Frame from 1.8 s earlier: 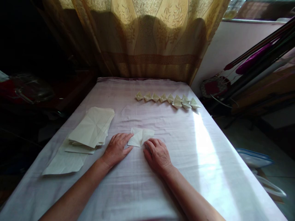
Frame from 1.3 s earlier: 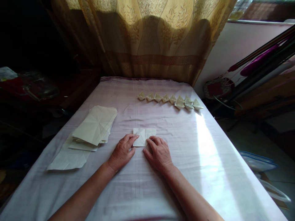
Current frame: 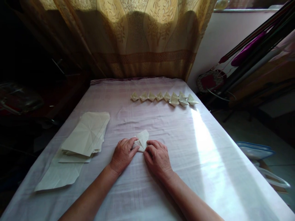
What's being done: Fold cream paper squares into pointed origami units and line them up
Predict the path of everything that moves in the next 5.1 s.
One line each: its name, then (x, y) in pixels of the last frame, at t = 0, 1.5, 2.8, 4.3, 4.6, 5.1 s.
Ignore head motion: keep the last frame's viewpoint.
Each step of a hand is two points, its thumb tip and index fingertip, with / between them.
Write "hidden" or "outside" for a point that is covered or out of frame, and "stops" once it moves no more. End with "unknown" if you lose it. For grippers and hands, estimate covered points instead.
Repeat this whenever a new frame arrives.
left hand: (137, 146)/(138, 140) (137, 145)/(139, 139) (136, 144)/(137, 141) (139, 154)/(140, 148) stops
right hand: (147, 150)/(145, 152) (148, 153)/(143, 148) (148, 154)/(143, 148) (151, 152)/(148, 152) (148, 147)/(148, 148) (145, 145)/(147, 146)

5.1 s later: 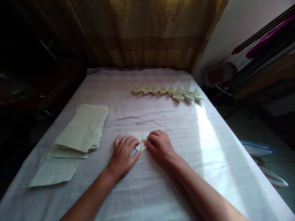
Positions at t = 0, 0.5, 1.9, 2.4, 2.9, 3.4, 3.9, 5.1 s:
left hand: (137, 150)/(140, 144) (140, 149)/(140, 145) (137, 147)/(139, 142) (138, 148)/(141, 149) (139, 149)/(141, 148) (138, 148)/(138, 139) (135, 152)/(142, 151) (137, 157)/(143, 154)

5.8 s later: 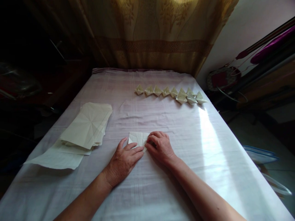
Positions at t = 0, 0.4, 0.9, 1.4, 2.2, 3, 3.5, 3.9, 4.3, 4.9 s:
left hand: (140, 157)/(145, 155) (137, 158)/(143, 156) (137, 158)/(144, 155) (138, 157)/(144, 155) (133, 147)/(136, 147) (139, 146)/(140, 144) (140, 147)/(141, 146) (140, 147)/(142, 144) (140, 147)/(142, 146) (139, 148)/(145, 146)
right hand: (147, 144)/(148, 143) (145, 149)/(147, 144) (147, 148)/(147, 144) (158, 136)/(156, 136) (145, 153)/(145, 149) (149, 150)/(147, 151) (150, 150)/(145, 146) (149, 151)/(145, 145) (149, 151)/(145, 145) (154, 151)/(148, 147)

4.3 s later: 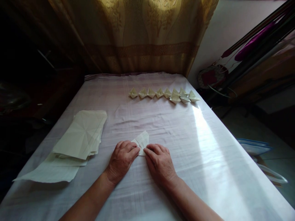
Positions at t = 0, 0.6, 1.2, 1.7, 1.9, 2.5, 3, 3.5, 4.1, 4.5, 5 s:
left hand: (138, 152)/(140, 150) (138, 153)/(144, 150) (139, 153)/(143, 149) (141, 155)/(143, 150) (141, 154)/(143, 150) (141, 154)/(143, 149) (140, 152)/(140, 139) (138, 151)/(140, 139) (127, 146)/(128, 141) (143, 158)/(144, 151) (140, 155)/(142, 154)
right hand: (148, 155)/(143, 150) (153, 155)/(146, 151) (151, 160)/(144, 155) (151, 162)/(143, 157) (151, 162)/(143, 156) (151, 162)/(144, 156) (148, 163)/(141, 152) (154, 164)/(145, 157) (153, 165)/(145, 158) (159, 155)/(151, 150) (152, 158)/(145, 154)

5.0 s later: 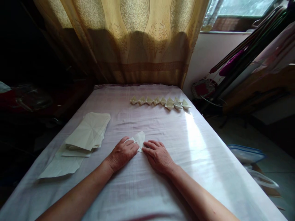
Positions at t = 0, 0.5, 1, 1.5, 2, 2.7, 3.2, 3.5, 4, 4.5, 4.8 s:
cream paper origami piece: (139, 141) (137, 141) (137, 141) (137, 141) (137, 138) (140, 130) (141, 132) (141, 136) (139, 138) stops
left hand: (136, 150)/(138, 150) (136, 150)/(139, 149) (138, 149)/(138, 151) (137, 154)/(139, 148) (140, 150)/(141, 146) (132, 136)/(136, 135) (129, 136)/(136, 134) (129, 136)/(135, 135) (135, 140)/(136, 136) (134, 146)/(136, 140) (134, 145)/(136, 141)
right hand: (146, 153)/(140, 150) (143, 150)/(138, 146) (145, 150)/(139, 146) (145, 148)/(141, 147) (146, 138)/(143, 135) (144, 128)/(141, 124) (141, 124)/(137, 121) (139, 125)/(138, 126) (149, 131)/(146, 132) (148, 144)/(145, 140) (147, 140)/(145, 140)

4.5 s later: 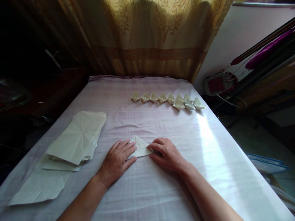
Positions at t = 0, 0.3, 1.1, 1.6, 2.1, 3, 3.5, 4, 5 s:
cream paper origami piece: (139, 148) (139, 147) (138, 147) (139, 148) (137, 147) (136, 145) (136, 143) (136, 144) (135, 142)
left hand: (135, 157)/(137, 148) (135, 156)/(136, 150) (131, 156)/(138, 145) (133, 150)/(135, 149) (128, 148)/(124, 151) (149, 168)/(149, 151) (148, 171)/(148, 149) stops
right hand: (152, 154)/(148, 148) (151, 150)/(148, 149) (150, 151)/(145, 147) (148, 146)/(146, 147) (148, 142)/(150, 146) (149, 142)/(151, 147) (149, 142)/(150, 144) (149, 143)/(149, 144) (141, 141)/(137, 136)

